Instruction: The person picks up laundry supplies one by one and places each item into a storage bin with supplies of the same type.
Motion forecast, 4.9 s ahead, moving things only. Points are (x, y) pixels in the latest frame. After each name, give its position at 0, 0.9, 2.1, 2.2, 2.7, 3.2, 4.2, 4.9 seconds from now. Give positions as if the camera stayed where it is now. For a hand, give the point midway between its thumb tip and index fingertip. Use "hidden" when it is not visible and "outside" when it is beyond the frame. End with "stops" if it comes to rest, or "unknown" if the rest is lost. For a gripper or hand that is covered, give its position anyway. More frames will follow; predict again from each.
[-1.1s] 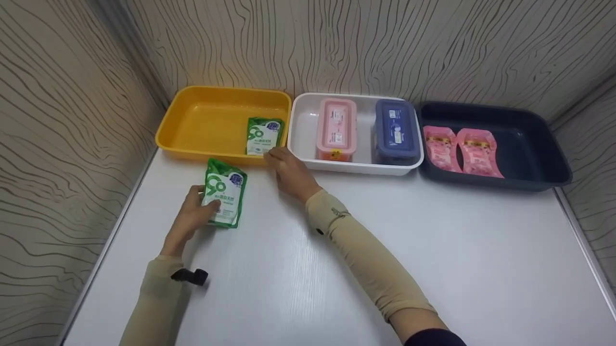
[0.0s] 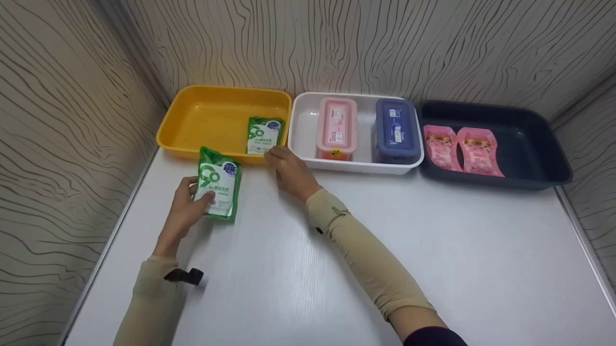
green and white detergent pouch: (218, 185) (207, 164) (211, 142) (211, 140) (216, 131) (220, 129) (224, 121) (227, 123)
left hand: (215, 192) (204, 173) (207, 153) (208, 151) (213, 142) (217, 137) (218, 131) (225, 133)

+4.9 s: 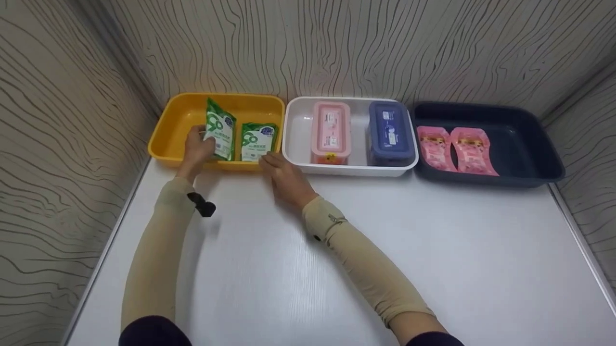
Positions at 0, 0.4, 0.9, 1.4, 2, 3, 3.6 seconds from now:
left hand: (218, 140) (222, 142) (224, 144) (223, 147) (219, 149) (219, 153) (224, 160)

